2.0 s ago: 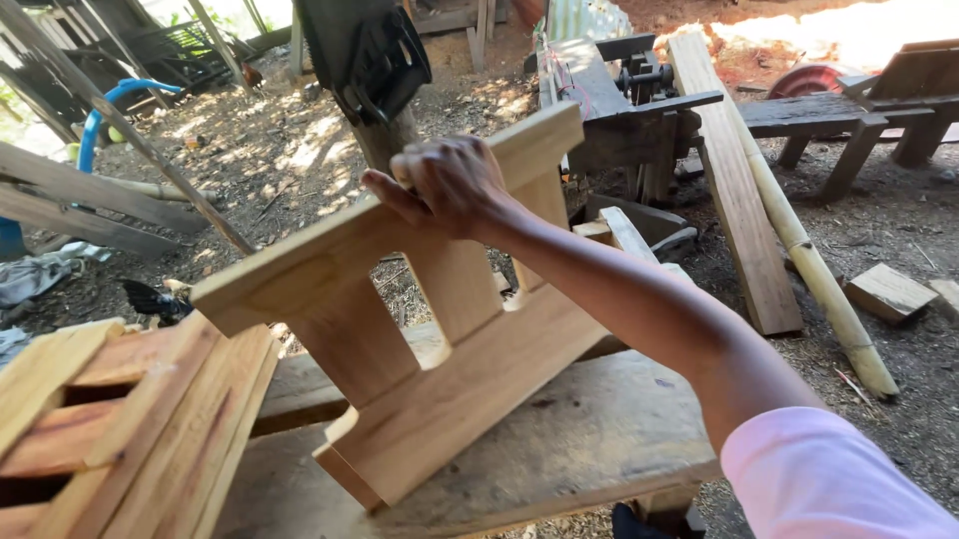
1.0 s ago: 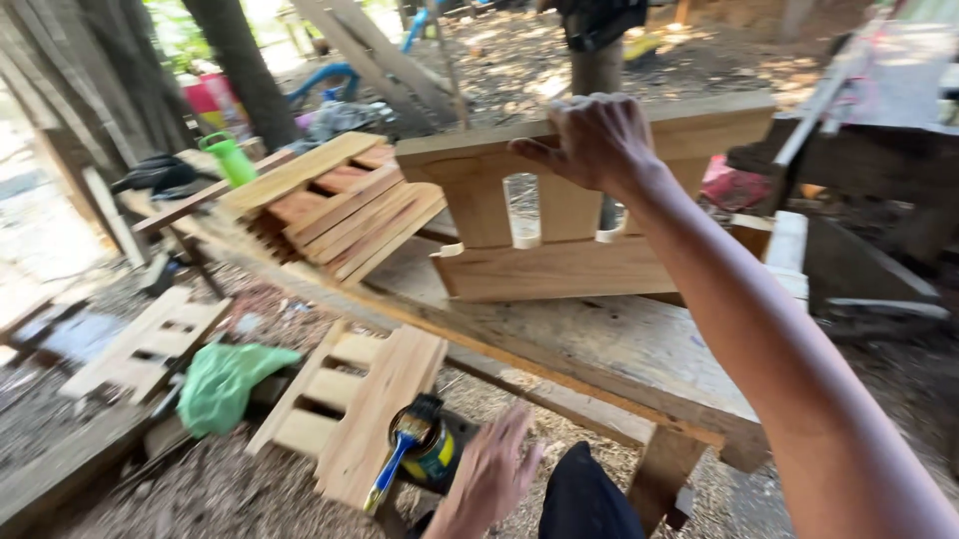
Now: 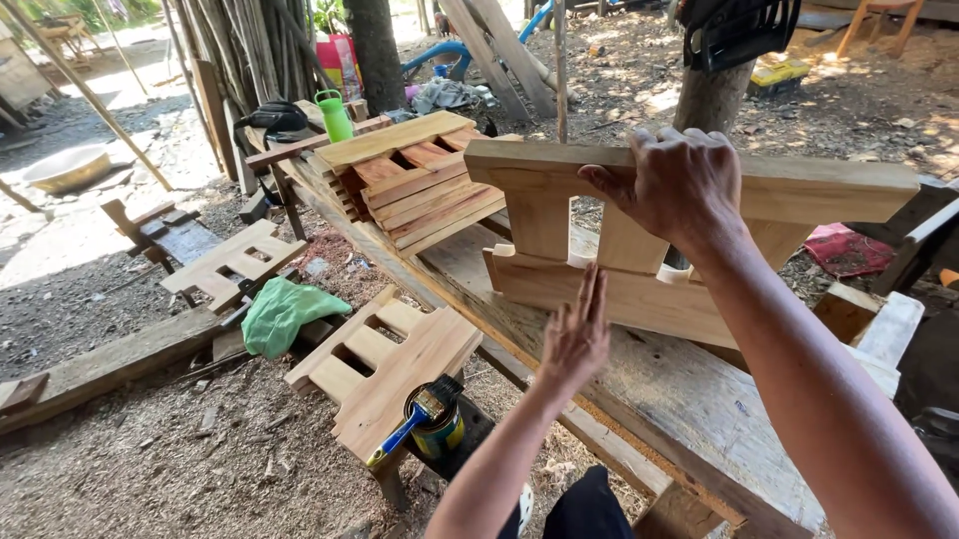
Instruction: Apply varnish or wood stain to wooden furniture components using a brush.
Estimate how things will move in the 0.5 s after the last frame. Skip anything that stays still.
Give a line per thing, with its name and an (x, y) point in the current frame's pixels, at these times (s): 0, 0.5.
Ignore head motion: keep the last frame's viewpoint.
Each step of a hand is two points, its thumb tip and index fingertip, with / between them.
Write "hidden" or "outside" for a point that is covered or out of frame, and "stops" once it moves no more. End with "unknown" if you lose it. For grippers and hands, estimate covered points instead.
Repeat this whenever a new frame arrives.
left hand: (609, 315)/(599, 268) (561, 286)/(571, 262)

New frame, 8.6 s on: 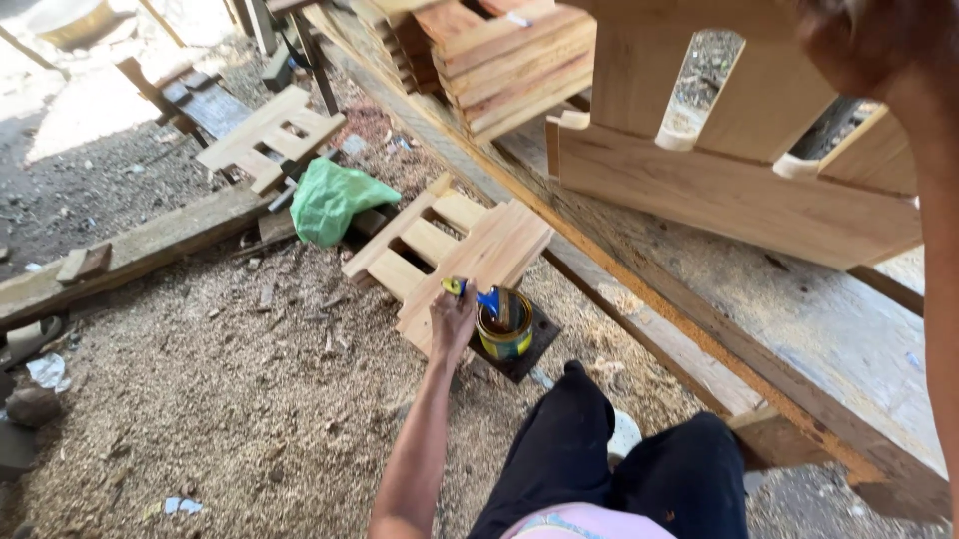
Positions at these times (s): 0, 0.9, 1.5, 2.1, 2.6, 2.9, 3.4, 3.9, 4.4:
slotted wooden chair-back panel: (757, 120) (756, 109) (760, 115) (770, 110) (774, 110) (769, 113) (747, 117) (742, 115) (736, 116)
blue and yellow paintbrush: (484, 301) (527, 218) (519, 191) (574, 150) (559, 194) (486, 105) (471, 86) (480, 75) (485, 108)
left hand: (471, 285)/(473, 296) (484, 233)/(496, 228) (474, 194)/(491, 194) (549, 164)/(557, 172) (528, 212)/(539, 216) (435, 91)/(461, 114) (437, 56)/(447, 79) (455, 52)/(464, 76) (470, 90)/(475, 109)
right hand: (835, 8)/(859, 12) outside outside outside outside outside (765, 5)/outside (766, 11)/outside (755, 16)/outside

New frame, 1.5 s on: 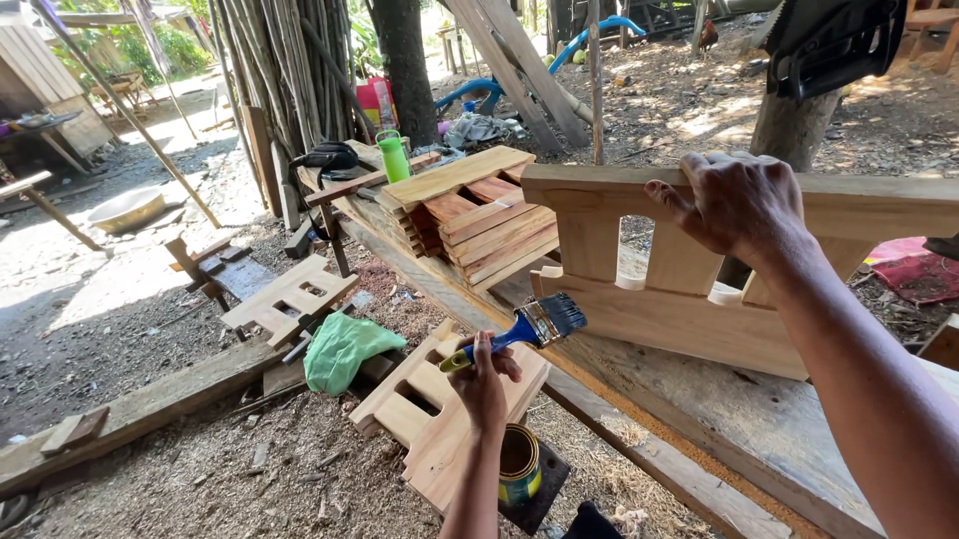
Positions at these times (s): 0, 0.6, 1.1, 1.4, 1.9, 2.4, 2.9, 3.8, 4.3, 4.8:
blue and yellow paintbrush: (517, 331) (555, 298) (549, 331) (486, 269) (475, 256) (481, 249) (486, 271) (481, 251) (488, 270) (506, 286)
left hand: (481, 335)/(495, 334) (537, 309)/(545, 315) (526, 347)/(535, 350) (449, 262)/(468, 276) (449, 238)/(456, 252) (462, 235)/(469, 250) (474, 259)/(478, 272) (436, 260)/(451, 266) (447, 275)/(463, 278) (468, 278)/(482, 283)
right hand: (653, 187)/(703, 186) (659, 183)/(702, 174) (662, 182)/(705, 176) (664, 191)/(704, 168) (669, 200)/(714, 185) (673, 201)/(718, 189) (664, 206)/(710, 187) (675, 205)/(716, 182) unknown

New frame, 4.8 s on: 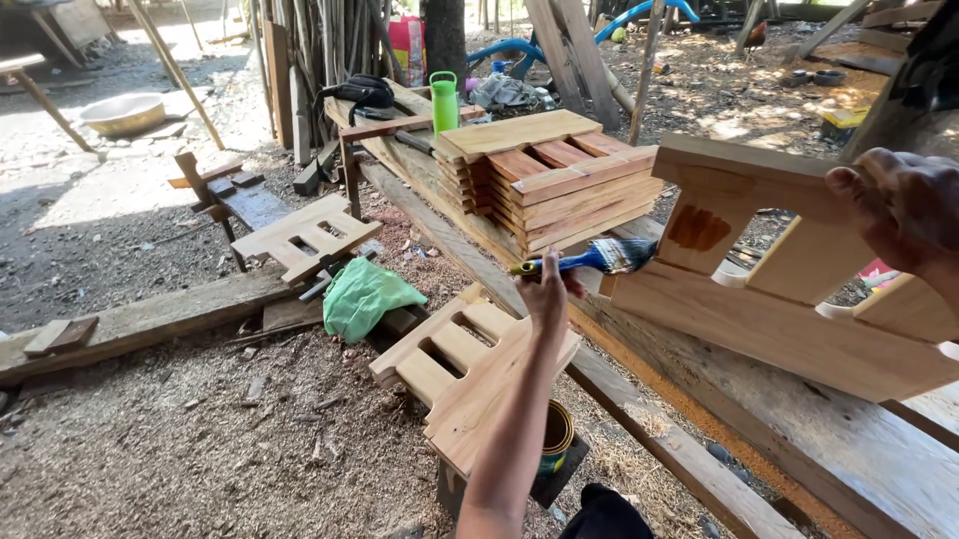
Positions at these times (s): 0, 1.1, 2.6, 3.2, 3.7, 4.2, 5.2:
slotted wooden chair-back panel: (802, 266) (821, 271) (827, 266) (844, 273) (839, 268) stops
blue and yellow paintbrush: (587, 259) (650, 303) (761, 294) (759, 264) (740, 277) (739, 262) (746, 269)
left hand: (547, 245)/(560, 253) (623, 310)/(631, 319) (753, 312)/(746, 317) (789, 256)/(770, 259) (740, 252)/(724, 269) (754, 254)/(742, 261) (750, 263)/(741, 270)
right hand: (871, 175)/(897, 193) (890, 214)/(941, 193) (946, 228)/outside (936, 231)/outside (937, 230)/outside stops

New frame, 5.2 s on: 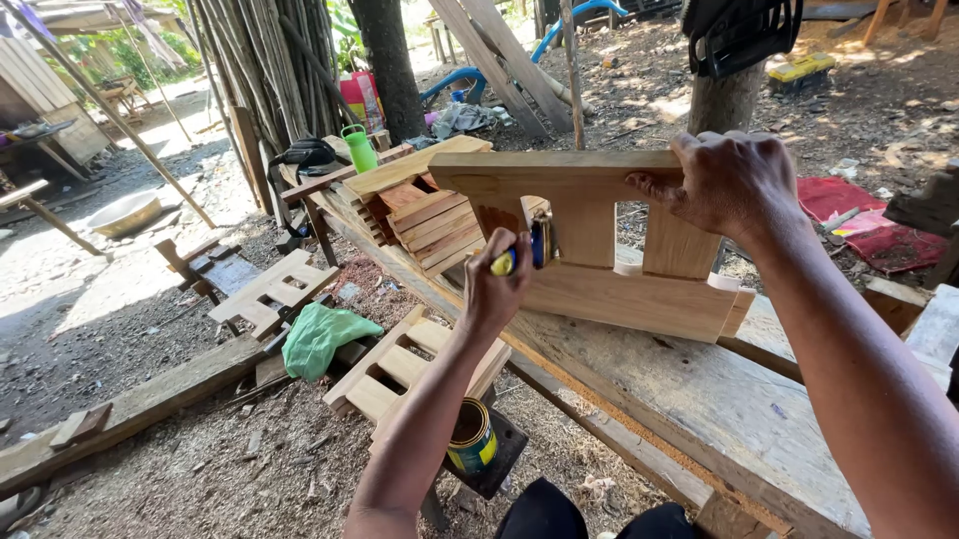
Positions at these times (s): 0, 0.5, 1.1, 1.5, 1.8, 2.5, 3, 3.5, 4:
blue and yellow paintbrush: (524, 250) (533, 253) (540, 248) (539, 270) (525, 264) (538, 256) (532, 269) (529, 294) (533, 268)
left hand: (525, 244)/(522, 252) (544, 248)/(534, 253) (573, 279)/(565, 266) (557, 288)/(550, 288) (531, 279)/(528, 288) (557, 279)/(551, 283) (540, 293)/(537, 296) (519, 316)/(514, 318) (529, 280)/(523, 289)
right hand: (631, 192)/(688, 152) (632, 191)/(688, 154) (630, 194)/(694, 168) stops

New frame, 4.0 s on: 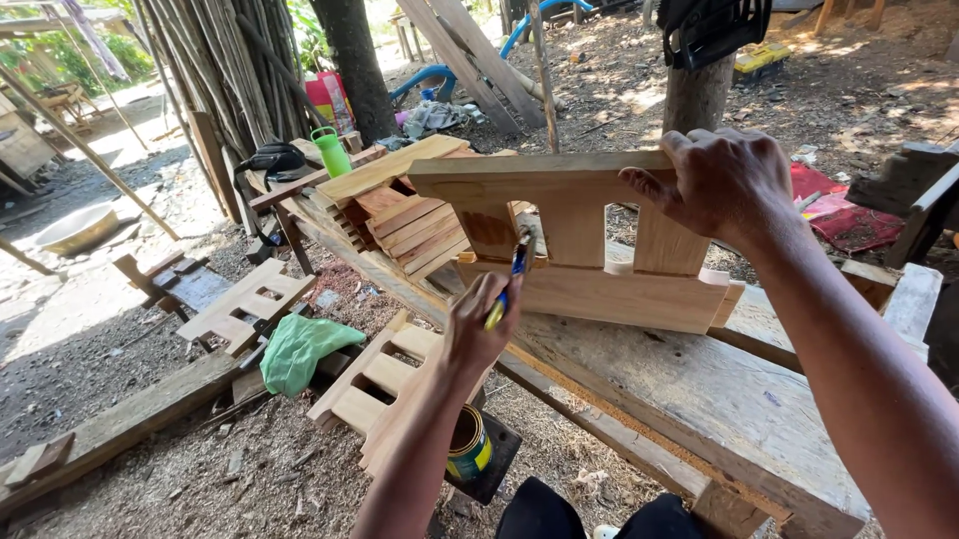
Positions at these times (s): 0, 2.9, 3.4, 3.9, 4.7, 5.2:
slotted wooden chair-back panel: (575, 240) (665, 258) hidden hidden (574, 254) (565, 262)
blue and yellow paintbrush: (517, 269) (458, 310) (446, 300) (473, 305) (482, 338) (609, 370)
left hand: (514, 283)/(508, 292) (450, 349)/(446, 339) (428, 332)/(432, 328) (465, 340)/(467, 334) (466, 363)/(478, 355) (575, 390)/(598, 384)
right hand: (624, 180)/(677, 159) (782, 218)/(793, 212) unknown

